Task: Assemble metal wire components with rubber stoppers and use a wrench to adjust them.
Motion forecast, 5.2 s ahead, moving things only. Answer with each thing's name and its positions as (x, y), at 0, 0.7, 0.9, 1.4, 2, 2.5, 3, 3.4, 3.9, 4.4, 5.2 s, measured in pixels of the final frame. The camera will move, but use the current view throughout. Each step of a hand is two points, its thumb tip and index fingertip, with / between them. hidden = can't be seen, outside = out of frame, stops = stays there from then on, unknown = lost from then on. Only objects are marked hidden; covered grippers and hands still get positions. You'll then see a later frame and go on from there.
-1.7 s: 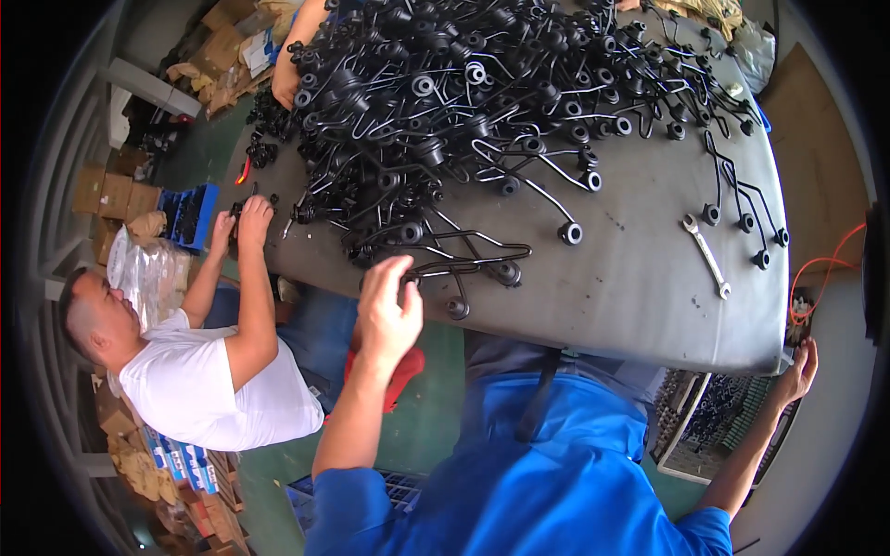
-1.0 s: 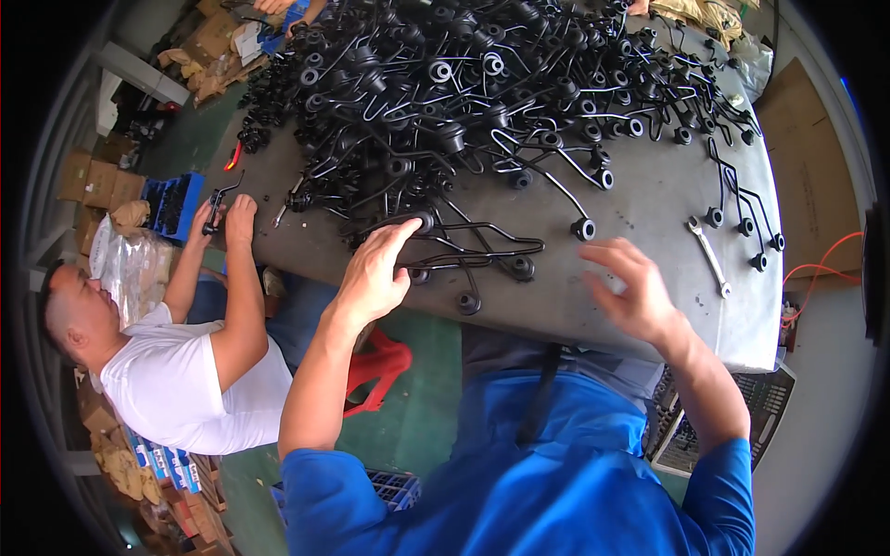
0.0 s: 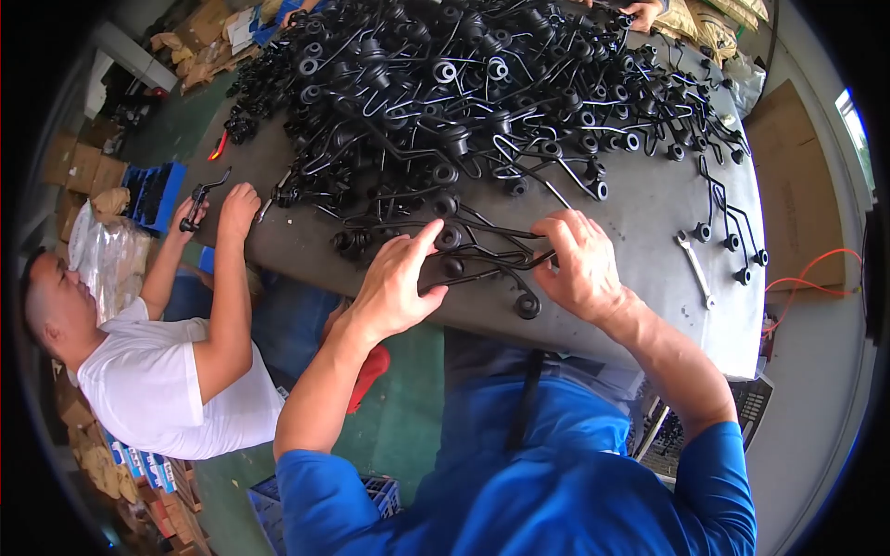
black bent wire with two rubber stoppers: (508, 247) (671, 287) (667, 240) (667, 240) (667, 240) (667, 240) (667, 240) (667, 240) (667, 240) (667, 240) (633, 249)
small black clamp fitting: (350, 243) (350, 243) (352, 246) (381, 245) (639, 258) (646, 258) (649, 262) (652, 259) (653, 260) (652, 257) (662, 287)
left hand: (440, 290)/(439, 222) (351, 269)/(332, 243) (358, 265)/(344, 245) (372, 267)/(366, 256) (635, 269)/(636, 246) (644, 240)/(644, 235) (652, 243)/(652, 241) (649, 243)/(648, 243) (657, 242)/(656, 235) (666, 252)/(660, 235) (595, 270)/(605, 252)
right hand: (549, 260)/(539, 229) (692, 260)/(678, 240) (685, 241)/(678, 201) (674, 273)/(678, 249) (645, 261)/(639, 246) (659, 271)/(655, 261) (663, 268)/(658, 266) (676, 266)/(669, 261) (670, 271)/(664, 264) (664, 283)/(663, 277) (655, 308)/(664, 280)

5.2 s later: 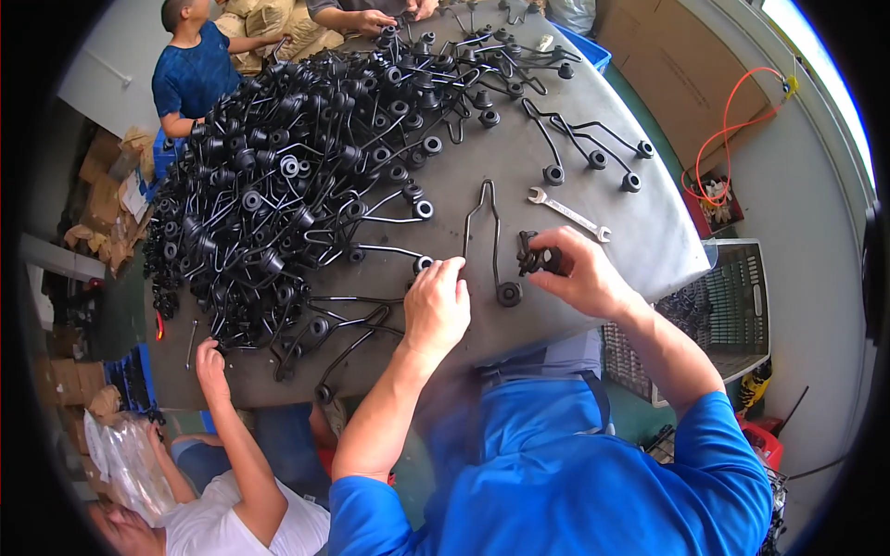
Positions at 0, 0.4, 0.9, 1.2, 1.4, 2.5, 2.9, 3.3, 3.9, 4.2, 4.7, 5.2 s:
black bent wire with two rubber stoppers: (483, 243) (501, 254) (505, 263) (504, 262) (509, 259) (505, 262) (503, 263) (503, 261) (500, 264) (501, 265) (513, 274) (514, 269)
small black clamp fitting: (537, 257) (518, 271) (499, 258) (509, 250) (524, 247) (502, 249) (499, 246) (497, 247) (496, 252) (503, 256) stops
left hand: (461, 282)/(461, 261) (492, 275)/(489, 260) (484, 253)/(485, 244) (495, 248)/(491, 232) (499, 249)/(485, 231) (487, 246)/(485, 226) (507, 252)/(488, 230) (494, 245)/(486, 230) (477, 227)/(492, 224) (504, 237)/(494, 224) (502, 252)/(502, 234) (487, 234)/(501, 231)
right hand: (539, 282)/(535, 250) (517, 293)/(512, 256) (500, 274)/(497, 247) (506, 263)/(499, 231) (550, 208)/(552, 194) (525, 251)/(526, 246) (527, 261)/(523, 248) (547, 249)/(544, 230) (526, 263)/(526, 251) (523, 266)/(519, 254) (560, 245)/(561, 228) (532, 268)/(529, 258)

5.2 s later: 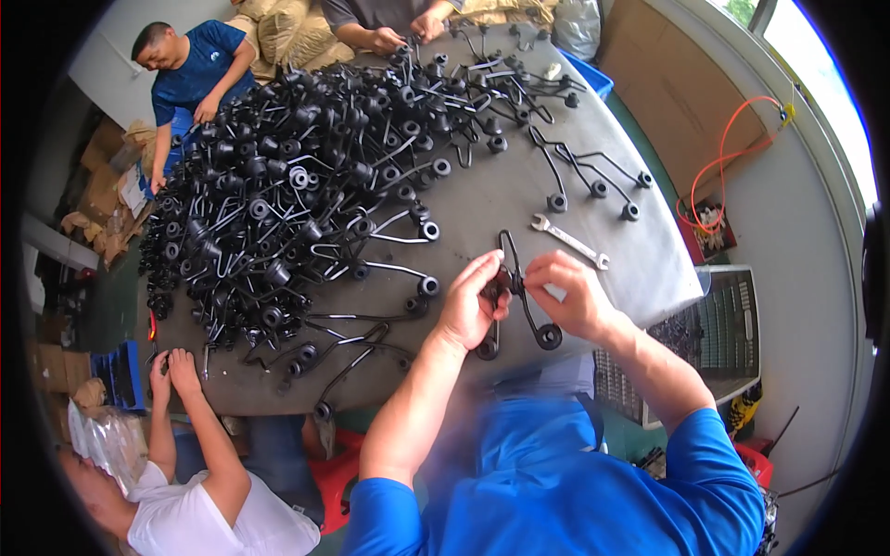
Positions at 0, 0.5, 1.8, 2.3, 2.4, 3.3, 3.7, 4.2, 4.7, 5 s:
black bent wire with two rubber stoppers: (513, 292) (510, 287) (502, 280) (502, 286) (501, 284) (481, 280) (480, 294) (484, 295) (473, 300) (461, 305)
small black clamp fitting: (505, 284) (505, 287) (496, 280) (495, 283) (497, 282) (488, 269) (481, 275) (477, 285) (480, 291) (472, 295)
left hand: (489, 257)/(502, 255) (490, 257)/(497, 252) (474, 251)/(487, 245) (463, 252)/(485, 251) (462, 251)/(485, 251) (458, 253)/(473, 248) (447, 255)/(485, 252) (496, 270)/(487, 267) (468, 262)/(477, 270) (457, 264)/(474, 270)
right hand: (532, 291)/(530, 282) (530, 287)/(532, 289) (527, 258)/(530, 299) (515, 268)/(519, 295) (517, 269)/(523, 295) (515, 307)/(519, 269) (505, 314)/(491, 303) (511, 302)/(521, 291) (582, 259)/(583, 246) (581, 270)/(578, 259)

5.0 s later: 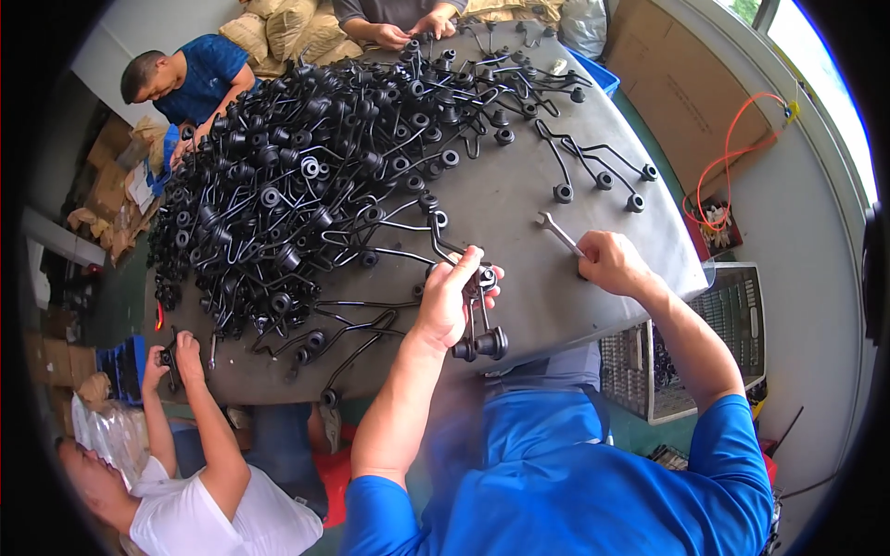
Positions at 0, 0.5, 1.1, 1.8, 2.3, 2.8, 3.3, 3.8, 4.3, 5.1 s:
black bent wire with two rubber stoppers: (470, 289) (473, 298) (473, 251) (454, 281) (575, 273) hidden hidden hidden hidden hidden
small black clamp fitting: (481, 279) (491, 298) (466, 250) (467, 280) (587, 299) hidden hidden hidden hidden hidden
silver open-end wrench: (569, 240) (539, 279) (513, 298) (570, 217) (557, 219) stops
black bent wire with two rubber stoppers: (373, 336) (373, 336) (373, 336) (373, 336) (373, 336) (373, 336) (373, 336) (373, 336) (383, 327) (421, 299)
left hand: (467, 248)/(483, 255) (481, 261)/(510, 268) (490, 235)/(467, 240) (449, 248)/(462, 252) (588, 278)/(595, 243) (403, 278)/(402, 262) (352, 301)/(342, 281) (338, 352)/(326, 328) (372, 351)/(350, 319) (444, 309)/(419, 258)
right hand: (589, 258)/(586, 248) (570, 264)/(565, 274) (524, 362)/(513, 321) (600, 200)/(591, 222) (573, 338)/(574, 340) (672, 369)/(669, 378) (694, 349)/(698, 351) (716, 254)/(716, 243) (468, 356)/(451, 319) (462, 285)/(455, 268)

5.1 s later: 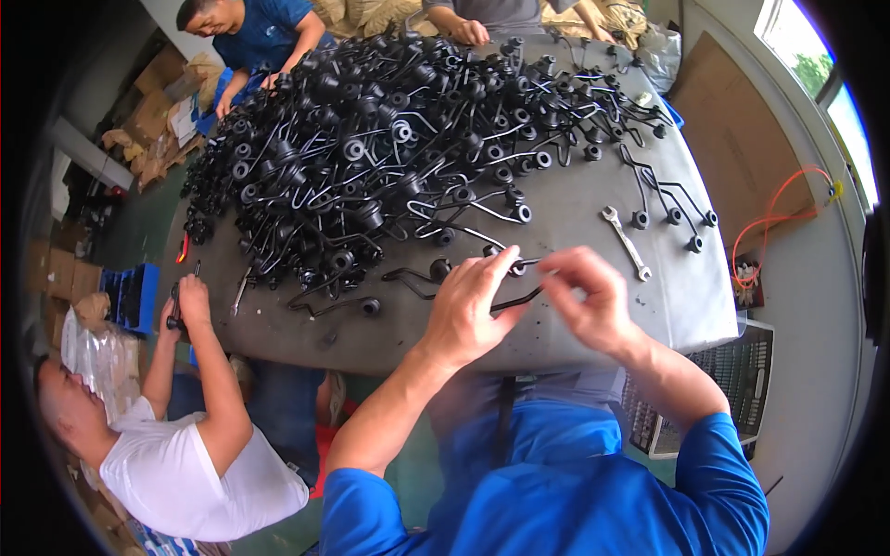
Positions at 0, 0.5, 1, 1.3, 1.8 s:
black bent wire with two rubber stoppers: (508, 289) (584, 246) (568, 255) (561, 257) (562, 244)
left hand: (520, 304)/(519, 249) (595, 260)/(573, 225) (366, 273)/(357, 251) (357, 273)/(350, 249) (502, 262)/(498, 228)
right hand: (546, 285)/(545, 267) (620, 261)/(628, 230) (585, 298)/(585, 275) (583, 307)/(581, 283) (567, 288)/(554, 257)

